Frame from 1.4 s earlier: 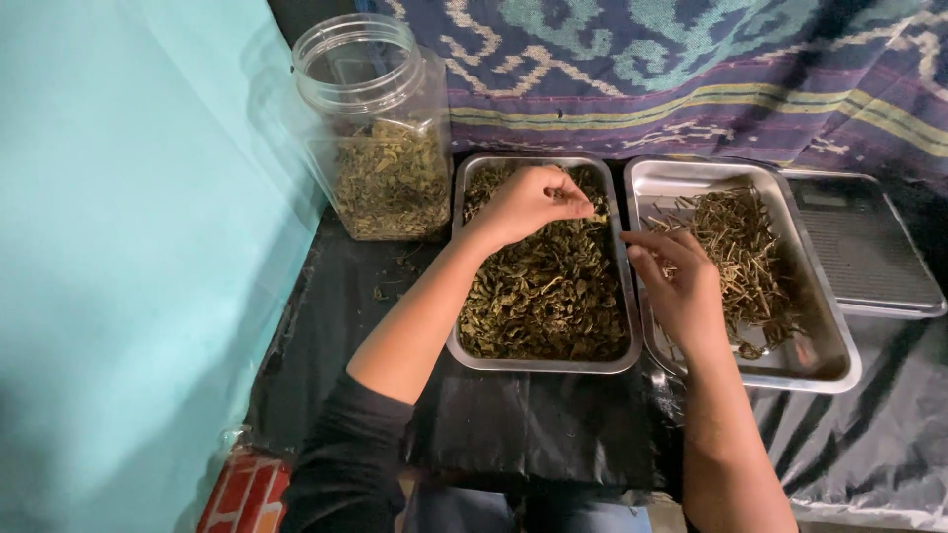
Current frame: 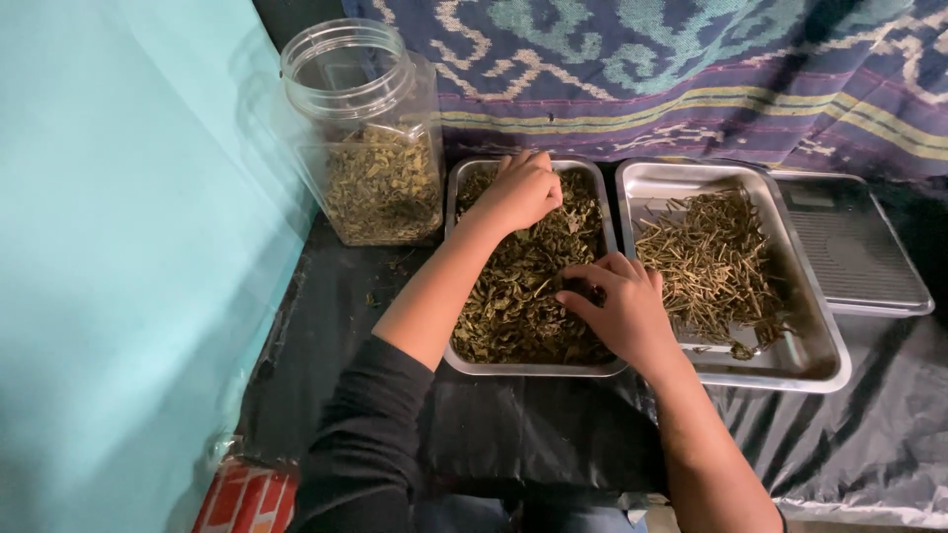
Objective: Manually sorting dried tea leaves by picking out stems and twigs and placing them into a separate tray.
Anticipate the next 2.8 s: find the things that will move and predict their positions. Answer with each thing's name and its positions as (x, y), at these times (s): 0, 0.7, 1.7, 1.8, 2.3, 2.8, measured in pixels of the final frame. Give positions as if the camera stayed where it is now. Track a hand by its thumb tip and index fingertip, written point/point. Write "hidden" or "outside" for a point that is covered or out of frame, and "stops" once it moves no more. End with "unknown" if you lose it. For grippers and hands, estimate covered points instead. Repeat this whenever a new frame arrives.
left hand: (558, 203)/(550, 209) (559, 249)/(558, 244) (453, 220)/(474, 202) (452, 230)/(477, 204) (505, 220)/(505, 207) (514, 229)/(510, 229)
right hand: (558, 295)/(567, 274) (577, 253)/(581, 254) (705, 251)/(700, 219) (706, 251)/(697, 217) (665, 253)/(659, 225) (637, 261)/(629, 235)

